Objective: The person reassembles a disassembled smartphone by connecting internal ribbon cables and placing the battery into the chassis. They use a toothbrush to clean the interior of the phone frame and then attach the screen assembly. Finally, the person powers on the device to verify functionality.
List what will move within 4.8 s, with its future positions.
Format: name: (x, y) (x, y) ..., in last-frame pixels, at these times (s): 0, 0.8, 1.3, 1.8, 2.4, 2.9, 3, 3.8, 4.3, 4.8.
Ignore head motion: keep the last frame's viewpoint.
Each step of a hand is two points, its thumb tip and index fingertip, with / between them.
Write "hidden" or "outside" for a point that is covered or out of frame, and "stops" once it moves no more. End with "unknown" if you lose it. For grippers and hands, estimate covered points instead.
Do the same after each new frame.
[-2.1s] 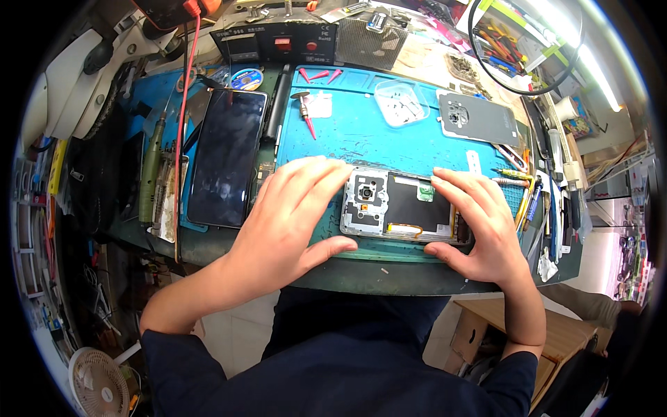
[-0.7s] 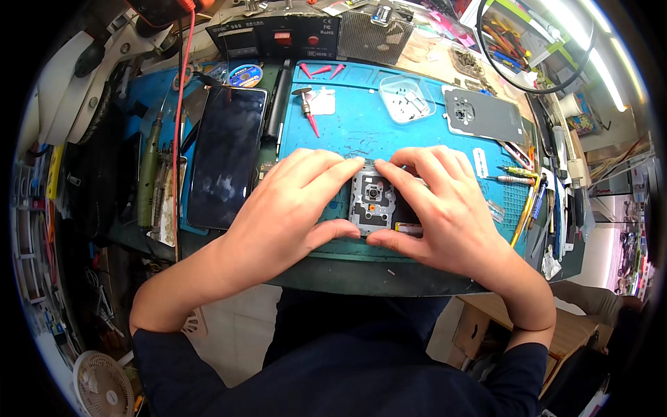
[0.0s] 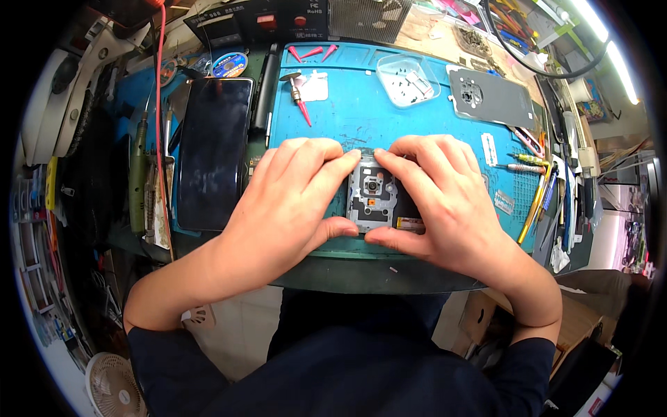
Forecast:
smartphone with back cover removed: (402, 196) (415, 198) (418, 199) (420, 196) (422, 195) (436, 163) (441, 155) (451, 161) (450, 169) (449, 178)
left hand: (341, 231)/(358, 157) (363, 227)/(388, 150) (359, 240)/(401, 156) (364, 222)/(404, 161) (366, 207)/(398, 159) (387, 167)/(372, 117) (389, 160)/(373, 113) (428, 157)/(398, 66) (394, 135)/(408, 92) (367, 134)/(401, 103)
right hand: (383, 233)/(389, 157) (434, 234)/(445, 166) (448, 243)/(456, 175) (472, 236)/(478, 232) (469, 227)/(466, 221) (480, 195)/(487, 177) (479, 190)/(483, 172) (483, 205)/(483, 190) (477, 210)/(479, 196) (483, 213)/(479, 202)

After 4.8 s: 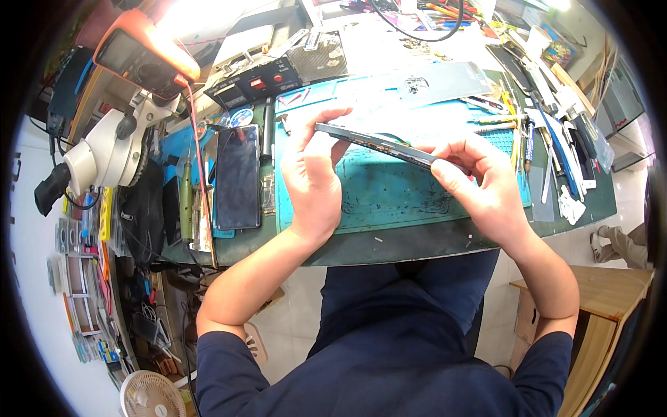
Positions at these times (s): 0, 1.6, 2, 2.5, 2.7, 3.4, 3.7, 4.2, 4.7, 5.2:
smartphone with back cover removed: (392, 149) (384, 170) (381, 161) (373, 158) (374, 157) (405, 143) (414, 139) (431, 152) (386, 178) (387, 182)
left hand: (319, 136)/(341, 111) (314, 173)/(337, 140) (330, 179)/(342, 139) (347, 174)/(347, 157) (348, 171)/(348, 156) (393, 158)/(393, 140) (388, 151)/(391, 140) (411, 163)/(420, 146) (392, 222)/(413, 198) (416, 218)/(413, 159)
right hand: (435, 169)/(434, 164) (405, 191)/(401, 171) (404, 179)/(399, 165) (404, 167)/(394, 154) (405, 164)/(395, 151) (427, 152)/(420, 137) (455, 152)/(457, 133) (453, 161)/(452, 148) (459, 215)/(452, 198) (443, 201)/(446, 157)

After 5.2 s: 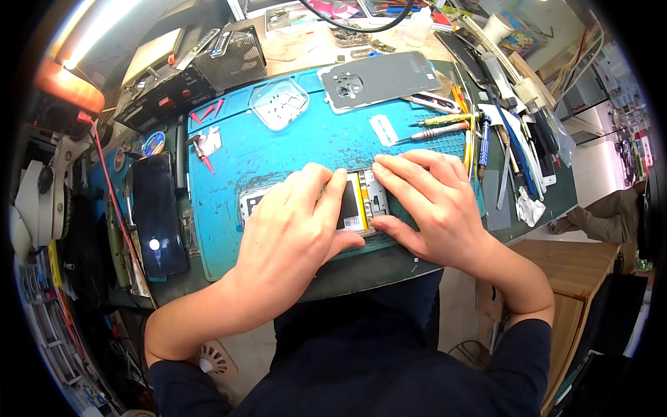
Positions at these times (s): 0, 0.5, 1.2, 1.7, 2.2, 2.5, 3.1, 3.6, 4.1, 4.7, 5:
smartphone with back cover removed: (316, 206) (317, 208) (308, 212) (302, 213) (291, 218) (314, 208) stops
silver and copper precision screwdriver: (438, 131) (438, 131) (438, 131) (438, 131) (438, 131) (442, 116) (448, 88) (350, 40) (307, 86) (308, 77) (307, 76)
small SIM card tray: hidden hidden hidden hidden hidden hidden hidden hidden hidden (301, 95) (303, 126)
left hand: (353, 243)/(344, 177) (349, 241)/(344, 174) (274, 257)/(259, 188) (274, 260)/(255, 184) (265, 266)/(238, 201) (268, 276)/(245, 214) (260, 273)/(243, 229) (284, 132)/(250, 77) (274, 128)/(245, 78) (261, 111)/(235, 70) (290, 120)/(291, 110)
right hand: (383, 219)/(384, 170) (399, 210)/(395, 174) (326, 255)/(311, 177) (307, 262)/(303, 175) (270, 261)/(272, 186) (409, 143)/(411, 115) (452, 108)/(453, 96) (336, 51)/(331, 60) (300, 96)/(314, 86) (301, 97)/(315, 86) (283, 110)/(310, 113)

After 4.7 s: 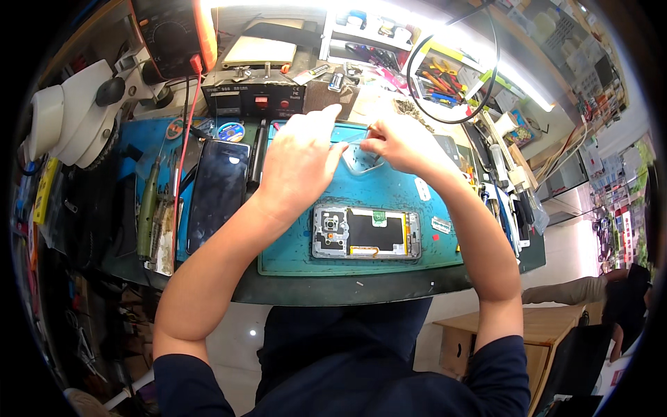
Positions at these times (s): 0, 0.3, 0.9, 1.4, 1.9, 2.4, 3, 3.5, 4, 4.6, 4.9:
smartphone with back cover removed: (366, 232) (366, 232) (366, 232) (366, 232) (366, 232) (367, 232) (391, 196) (395, 211) (358, 296) (373, 303) (361, 297)
silver and copper precision screwdriver: (372, 132) (391, 135) (406, 166) (410, 169) (427, 158) (413, 167) (460, 163) (511, 186) (487, 239) (478, 227) (474, 217)
small SIM card tray: (363, 145) (379, 170) (383, 164) (377, 164) (398, 158) (388, 172) (427, 154) (476, 163) (443, 220) (431, 227) (427, 220)
left hand: (342, 147)/(335, 106) (374, 163)/(371, 155) (375, 164)/(374, 161) (373, 169)/(374, 160) (311, 267)/(327, 188) (324, 258)/(343, 179) (374, 187)/(367, 149) (385, 191)/(382, 166) (386, 233)/(411, 236) (395, 224)/(413, 246) (389, 213)/(415, 243)
right hand: (364, 146)/(374, 141) (372, 154)/(381, 162) (389, 173)/(390, 164) (386, 169)/(387, 161) (402, 165)/(403, 160) (394, 178)/(396, 171) (434, 157)/(432, 149) (480, 161)/(483, 149) (436, 226)/(451, 191) (422, 239)/(430, 208) (426, 232)/(428, 206)

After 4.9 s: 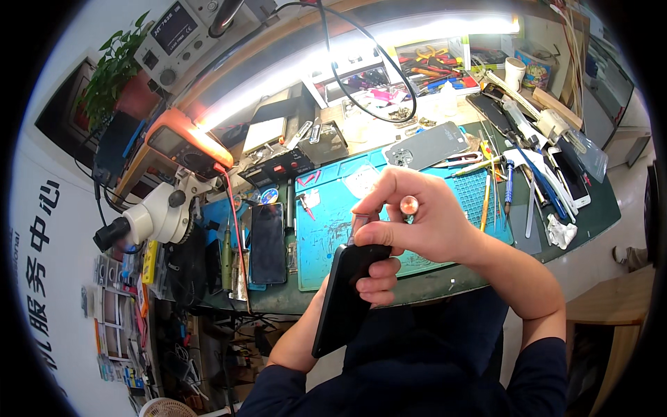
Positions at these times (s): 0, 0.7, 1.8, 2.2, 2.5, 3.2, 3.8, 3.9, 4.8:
smartphone with back cover removed: (343, 297) (346, 292) (342, 288) (345, 286) (343, 289) (347, 294) (325, 222) (336, 206) (339, 202)
silver and copper precision screwdriver: (409, 208) (416, 199) (411, 217) (408, 215) (412, 226) (429, 239) (399, 215) (399, 200) (402, 227)
small SIM card tray: (360, 226) (362, 217) (346, 224) hidden hidden hidden hidden hidden hidden
left hand: (364, 226)/(393, 246) (369, 230)/(402, 241) (351, 214)/(385, 219) (350, 220)/(382, 217) (354, 219)/(382, 224) (358, 232)/(376, 238) (294, 191)/(317, 164) (300, 195)/(325, 182) (343, 213)/(338, 192)
right hand: (360, 237)/(358, 215) (360, 226)/(360, 213) (363, 240)/(353, 229) (364, 231)/(351, 219) (363, 239)/(353, 226) (366, 248)/(356, 231) (362, 240)/(355, 240) (363, 217)/(356, 220) (393, 218)/(364, 191)

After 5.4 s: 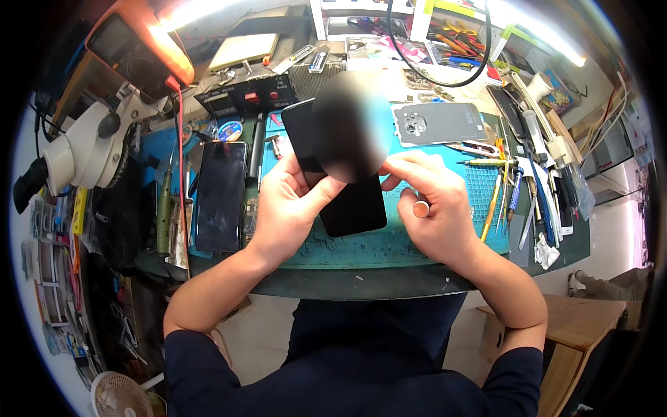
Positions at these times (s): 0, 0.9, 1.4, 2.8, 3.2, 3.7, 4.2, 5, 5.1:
smartphone with back cover removed: (339, 179) (345, 178) (341, 168) (343, 177) (343, 177) (343, 176) (341, 174) (362, 190) (351, 188)
silver and copper precision screwdriver: (421, 208) (427, 209) (426, 210) (419, 200) (417, 200) (416, 201) (415, 202) (442, 179) (440, 167)
left hand: (340, 178)/(336, 150) (343, 179)/(338, 149) (344, 179)/(340, 152) (338, 172)/(341, 159) (338, 172)/(342, 160) (339, 172)/(342, 159) (339, 172)/(343, 156) (359, 201)/(360, 164) (352, 193)/(349, 158)
right hand: (409, 194)/(378, 162) (412, 197)/(376, 152) (411, 201)/(377, 153) (413, 198)/(376, 158) (414, 200)/(376, 158) (414, 201)/(376, 158) (413, 203)/(374, 159) (400, 163)/(400, 116) (400, 174)/(402, 132)

